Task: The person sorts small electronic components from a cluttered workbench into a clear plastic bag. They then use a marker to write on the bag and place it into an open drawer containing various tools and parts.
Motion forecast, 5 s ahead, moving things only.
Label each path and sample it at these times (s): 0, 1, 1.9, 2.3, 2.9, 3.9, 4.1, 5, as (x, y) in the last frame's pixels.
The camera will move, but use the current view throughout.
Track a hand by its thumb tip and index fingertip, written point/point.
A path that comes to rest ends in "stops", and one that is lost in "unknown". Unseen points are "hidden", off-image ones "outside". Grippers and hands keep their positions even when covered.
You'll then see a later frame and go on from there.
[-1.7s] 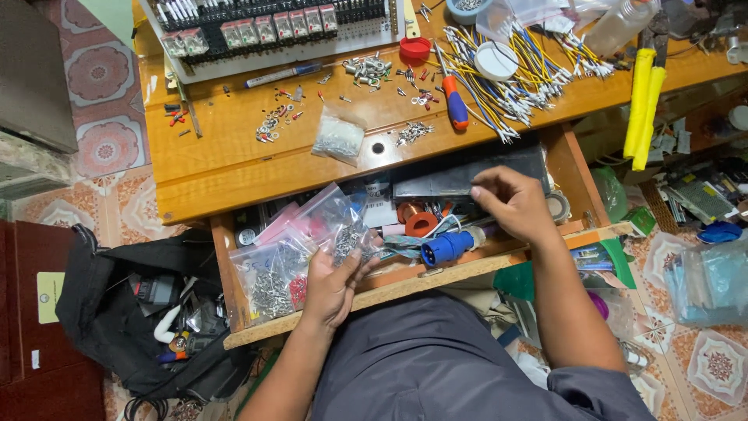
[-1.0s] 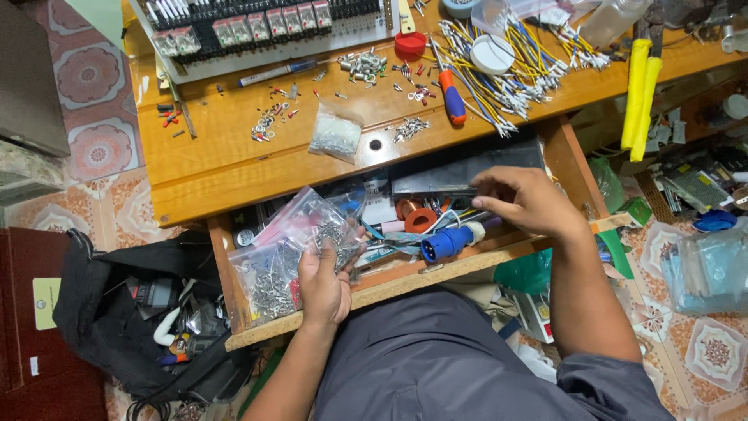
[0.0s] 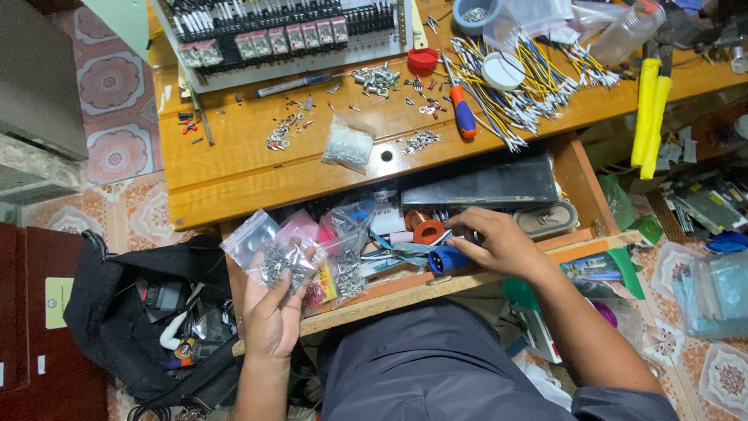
clear zip bag of metal terminals: (273, 254) (316, 266) (325, 269) (361, 213) (373, 193) (370, 187) (373, 188) (362, 183)
white marker with blue cap: (294, 84) (292, 85) (301, 98) (378, 177) (399, 159) (405, 172) (398, 175) (390, 172)
left hand: (288, 273)/(267, 240) (312, 260)/(308, 238) (324, 262)/(313, 241) (344, 206)/(357, 195) (368, 180)/(373, 180) (362, 188)/(356, 158) (361, 191)/(355, 160) (346, 179)/(351, 162)
right hand: (449, 243)/(445, 226) (293, 82)/(305, 80) (303, 100)/(303, 98) (368, 196)/(361, 180) (376, 162)/(384, 169) (374, 176)/(378, 162) (371, 179)/(373, 167) (364, 173)/(367, 164)

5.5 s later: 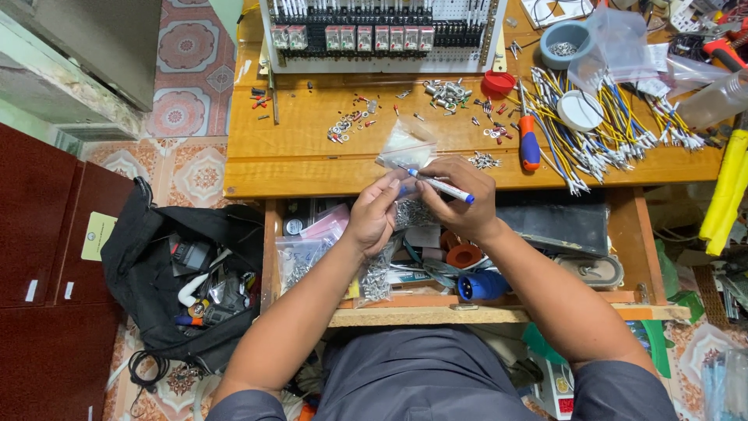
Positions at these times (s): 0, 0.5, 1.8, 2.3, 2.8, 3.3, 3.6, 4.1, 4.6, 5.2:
white marker with blue cap: (442, 186) (446, 181) (456, 182) (466, 174) (454, 185) (463, 183) (466, 183) (473, 180) (456, 195) (430, 210)
left hand: (393, 184)/(403, 171) (396, 183)/(405, 163) (395, 184)/(403, 167) (395, 183)/(403, 166) (395, 182)/(403, 165) (395, 182)/(404, 164) (398, 183)/(406, 165) (399, 183)/(409, 165) (389, 175)/(407, 163) (380, 172)/(404, 166)
right hand: (418, 179)/(421, 172) (422, 173)/(426, 167) (428, 176)/(434, 171) (436, 166)/(442, 163) (425, 181)/(430, 179) (432, 178)/(437, 178) (435, 175)/(441, 175) (443, 171)/(449, 174) (425, 194)/(431, 191) (420, 214)/(420, 209)

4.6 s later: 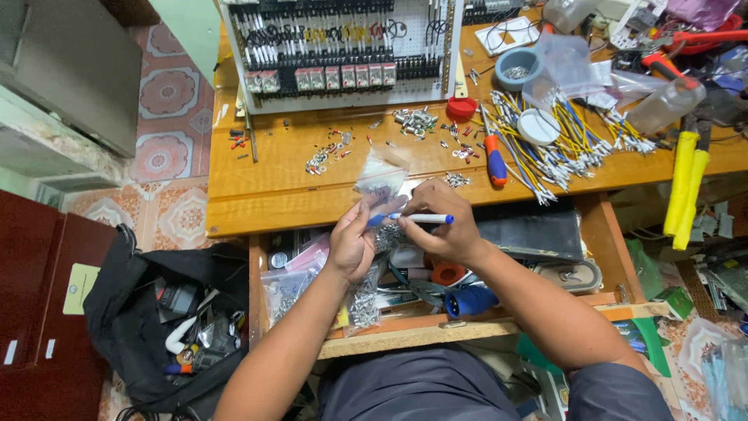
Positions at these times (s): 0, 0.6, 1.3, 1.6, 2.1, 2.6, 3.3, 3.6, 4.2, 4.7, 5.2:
clear zip bag of metal terminals: (386, 212) (382, 210) (383, 212) (384, 214) (397, 220) (400, 218) (420, 254) (417, 256) (423, 255) (430, 274) (419, 299)
white marker with blue cap: (421, 218) (401, 233) (399, 234) (401, 237) (420, 220) (618, 117) (616, 125) stops
left hand: (365, 202)/(382, 190) (357, 200)/(380, 192) (356, 199)/(378, 193) (355, 203)/(375, 195) (362, 209)/(380, 196) (408, 238)/(390, 190) (411, 282)/(422, 213) (408, 280)/(421, 215) (409, 282)/(424, 215) (430, 249)/(420, 254) (415, 285)/(409, 294)
right hand: (398, 218)/(404, 214) (395, 238)/(394, 233) (398, 236)/(396, 230) (390, 242)/(394, 237) (417, 226)/(421, 224) (602, 132)/(610, 117) (440, 229)/(438, 243) (443, 240)/(453, 255) (439, 235)/(451, 243) (434, 267)/(441, 273) (417, 297)/(421, 298)

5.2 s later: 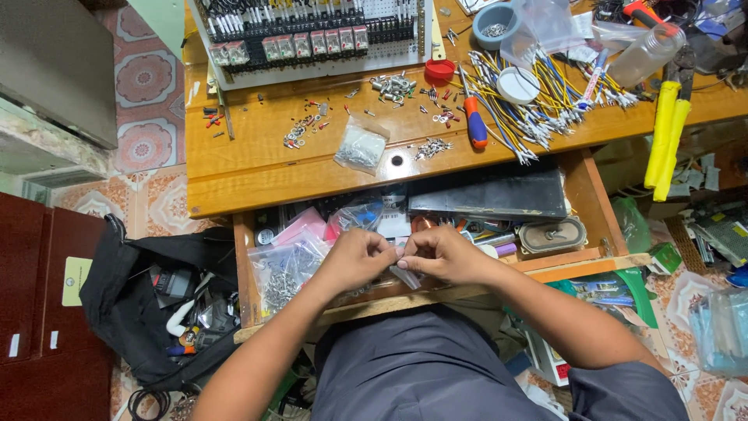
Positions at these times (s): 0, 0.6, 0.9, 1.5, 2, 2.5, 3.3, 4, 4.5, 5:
clear zip bag of metal terminals: (403, 267) (394, 277) (398, 284) (396, 278) (395, 271) (401, 272) (397, 256) (400, 274) (405, 291) (400, 256)
left hand: (399, 254)/(393, 263) (393, 274)/(389, 282) (397, 278)/(390, 286) (390, 279)/(389, 281) (388, 264)/(388, 274) (398, 264)/(394, 279) (396, 249)/(392, 264) (402, 259)/(393, 279) (410, 275)/(390, 298) (386, 260)/(373, 270)
right hand: (401, 265)/(405, 266) (396, 284)/(402, 282) (393, 292)/(398, 289) (394, 282)/(401, 283) (398, 267)/(404, 269) (400, 270)/(419, 277) (397, 251)/(415, 266) (396, 284)/(417, 279) (398, 295)/(425, 298) (411, 248)/(435, 254)

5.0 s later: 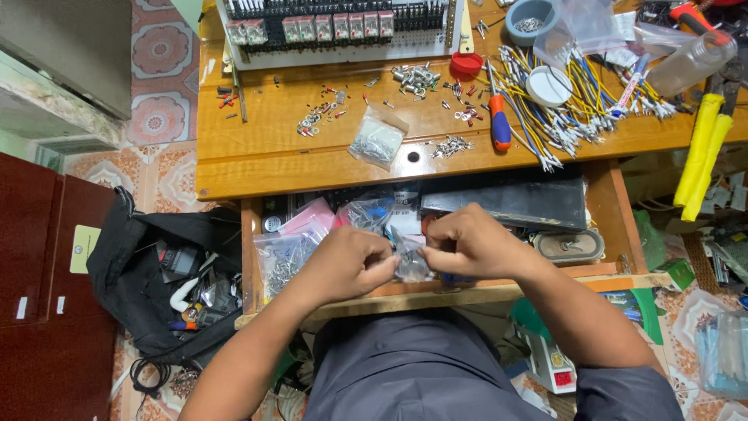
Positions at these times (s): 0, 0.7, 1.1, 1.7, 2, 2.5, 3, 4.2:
clear zip bag of metal terminals: (409, 258) (436, 204) (424, 201) (414, 197) stops
bunch of small silver terminals: (450, 146) (450, 146) (450, 146) (443, 145) (441, 144) (445, 141) (423, 186) hidden
left hand: (394, 261)/(379, 270) (454, 214)/(435, 178) (445, 214)/(418, 174) (436, 209)/(411, 172) (434, 206)/(409, 170) (436, 205)/(410, 169) (440, 209)/(420, 170) (435, 208)/(413, 169)
right hand: (421, 251)/(445, 259) (453, 181)/(464, 183) (448, 159)/(453, 134) (447, 147)/(453, 134) (448, 142)/(451, 132) (456, 136)/(457, 127) (423, 187)/(420, 179) (436, 150)/(439, 140)

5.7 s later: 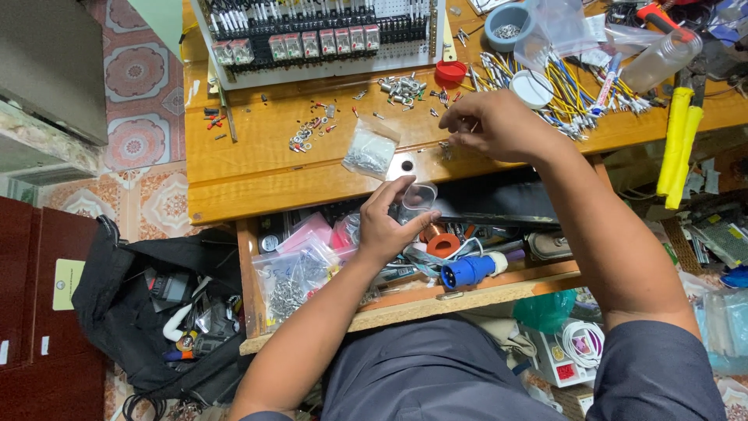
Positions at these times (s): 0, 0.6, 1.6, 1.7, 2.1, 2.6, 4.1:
right hand: (452, 139)/(449, 129) (444, 160)/(445, 146) (444, 148)/(444, 144) (445, 148)/(445, 144) (448, 147)/(446, 140) (421, 177)/(414, 174) (439, 156)/(442, 147)

